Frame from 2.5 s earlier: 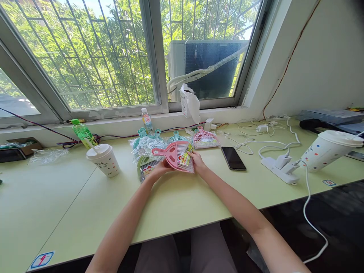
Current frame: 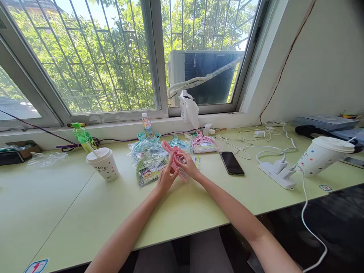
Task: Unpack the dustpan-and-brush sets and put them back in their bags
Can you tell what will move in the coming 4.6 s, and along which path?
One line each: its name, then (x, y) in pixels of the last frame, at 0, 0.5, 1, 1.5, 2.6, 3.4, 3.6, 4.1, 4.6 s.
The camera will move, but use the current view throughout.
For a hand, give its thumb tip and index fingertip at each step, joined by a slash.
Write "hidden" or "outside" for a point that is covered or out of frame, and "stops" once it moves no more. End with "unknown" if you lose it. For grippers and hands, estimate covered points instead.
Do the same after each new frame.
pink dustpan: (175, 161) (176, 160) (179, 163) (181, 164) (180, 164) (166, 155) (172, 162) (170, 163) (171, 169)
pink brush with white bristles: (178, 159) (178, 158) (182, 161) (184, 164) (184, 163) (186, 158) (189, 155) (187, 156) (188, 168)
left hand: (179, 169)/(174, 154) (180, 172)/(176, 156) (180, 172)/(178, 156) (179, 172)/(179, 156) (178, 172)/(179, 155) (154, 156)/(154, 150) (163, 159)/(164, 153) (162, 158)/(163, 156) (167, 159)/(168, 158)
right hand: (176, 161)/(176, 155) (177, 159)/(178, 152) (179, 160)/(181, 157) (181, 160)/(186, 158) (181, 160)/(186, 158) (184, 154)/(186, 154) (188, 149)/(191, 150) (186, 151)/(191, 154) (184, 159)/(188, 159)

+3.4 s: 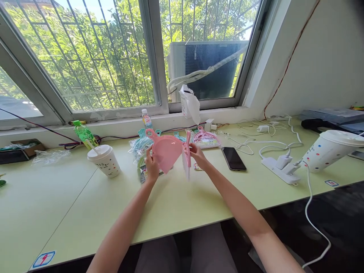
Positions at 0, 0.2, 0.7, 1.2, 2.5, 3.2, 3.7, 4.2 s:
pink dustpan: (167, 151) (173, 158) (171, 159) (172, 165) (171, 173) (183, 171) (187, 179) (184, 176)
pink brush with white bristles: (187, 154) (190, 151) (188, 153) (189, 164) (179, 168) (182, 165) (185, 174) (183, 171)
left hand: (155, 153)/(154, 146) (164, 155)/(164, 150) (163, 155)/(163, 152) (168, 156)/(169, 154) (177, 159)/(176, 159) (178, 161)/(176, 157) (181, 166)/(179, 172) (179, 165)/(181, 164)
right hand: (185, 150)/(187, 150) (189, 146)/(192, 147) (187, 147)/(192, 150) (185, 155)/(189, 155) (177, 161)/(182, 161) (181, 153)/(182, 149) (181, 162)/(185, 165) (180, 159)/(183, 162)

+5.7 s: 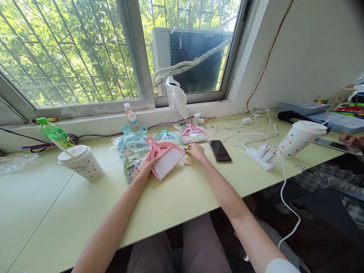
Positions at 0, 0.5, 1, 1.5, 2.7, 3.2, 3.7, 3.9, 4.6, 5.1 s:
pink dustpan: (166, 158) (158, 152) (160, 153) (161, 153) (162, 150) (171, 148) (171, 149) (172, 148) (167, 154) (163, 152)
pink brush with white bristles: (163, 155) (156, 150) (157, 150) (158, 150) (159, 149) (168, 147) (167, 147) (169, 146) (163, 154) (160, 151)
colorful paper label: (188, 156) (181, 146) (172, 156) (168, 158) (165, 158) (174, 154) (173, 157) (174, 155) (172, 161) (170, 160)
right hand: (186, 151)/(188, 149) (184, 139)/(187, 136) (174, 150)/(180, 148) (170, 152)/(175, 149) (169, 155)/(171, 150) (177, 151)/(179, 146) (177, 152)/(179, 146) (178, 151)/(180, 146) (175, 155)/(175, 150) (171, 154)/(173, 149)

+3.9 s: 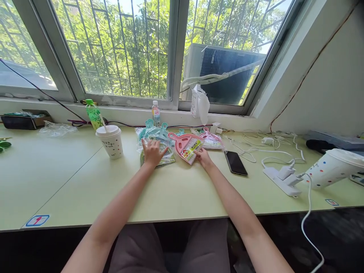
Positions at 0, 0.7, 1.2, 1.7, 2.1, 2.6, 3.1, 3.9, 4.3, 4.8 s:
pink dustpan: (188, 147) (182, 151) (179, 149) (183, 144) (186, 141) (179, 145) (182, 143) stops
pink brush with white bristles: (185, 145) (179, 150) (176, 147) (180, 142) (183, 138) (176, 142) (179, 140) stops
colorful paper label: (192, 150) (189, 153) (185, 152) (187, 148) (191, 146) (184, 149) (186, 148) stops
clear plastic bag: (154, 142) (151, 139) (155, 138) (164, 136) (162, 136) (175, 139) (181, 141) (183, 144) stops
left hand: (166, 148)/(162, 143) (153, 141)/(156, 141) (161, 145)/(161, 136) (170, 145)/(168, 138) (153, 139)/(148, 136) (175, 149)/(176, 148) (181, 154)/(182, 149) (181, 154)/(179, 149) (180, 155)/(176, 148) (180, 154)/(176, 148)
right hand: (192, 151)/(195, 147) (190, 154)/(190, 149) (187, 152)/(188, 148) (188, 149)/(191, 145) (191, 147)/(194, 144) (185, 150)/(188, 147) (185, 150)/(190, 146) (187, 151)/(190, 147) (188, 149)/(189, 147) (189, 148)/(190, 147)

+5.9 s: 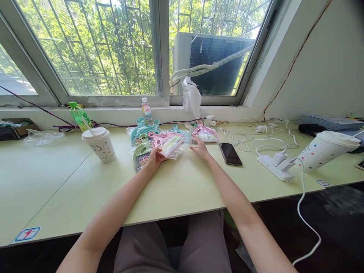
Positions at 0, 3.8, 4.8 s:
pink dustpan: (168, 143) (203, 139) (202, 138)
pink brush with white bristles: (166, 142) (203, 136) (202, 135)
colorful paper label: (173, 146) (203, 143) (204, 143)
clear plastic bag: (171, 145) (204, 140) (203, 139)
green dustpan-and-brush set: (143, 157) (147, 154) (159, 160)
clear plastic bag: (143, 159) (146, 157) (159, 163)
colorful paper label: (144, 162) (146, 161) (158, 165)
left hand: (163, 150)/(164, 146) (172, 157)/(173, 154) (187, 165)/(185, 169)
right hand: (188, 146)/(189, 137) (214, 144)/(218, 138) (172, 154)/(178, 157)

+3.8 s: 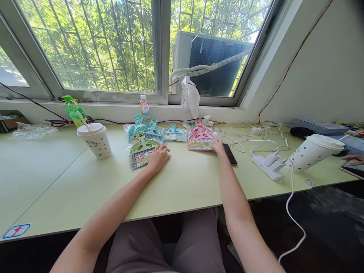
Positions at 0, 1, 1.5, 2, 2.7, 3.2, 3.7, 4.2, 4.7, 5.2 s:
green dustpan-and-brush set: (144, 152) (156, 159) (172, 143) (168, 144) (170, 142) (170, 143) (171, 151) (188, 134) (185, 136) (182, 139)
clear plastic bag: (144, 155) (156, 161) (172, 146) (168, 146) (170, 143) (168, 142) (164, 150) (145, 136) (132, 134) (134, 135)
colorful paper label: (143, 159) (155, 163) (173, 152) (170, 149) (177, 145) (177, 145) (179, 149) (194, 137) (191, 138) (189, 139)
left hand: (169, 156)/(170, 153) (184, 164)/(182, 168) (164, 142)/(159, 137) (162, 144)/(161, 143) (164, 144)/(165, 142) (149, 138)/(153, 139) (159, 141)/(157, 143) (135, 137)/(131, 138) (123, 140)/(128, 139) (147, 132)/(155, 139)
right hand: (211, 144)/(215, 138) (169, 152)/(175, 155) (182, 140)/(181, 137) (176, 147)/(176, 145) (178, 144)/(183, 141) (178, 144)/(182, 136) (180, 149)/(180, 140) (193, 137)/(197, 133) (192, 139)/(195, 135) (189, 140)/(192, 136)

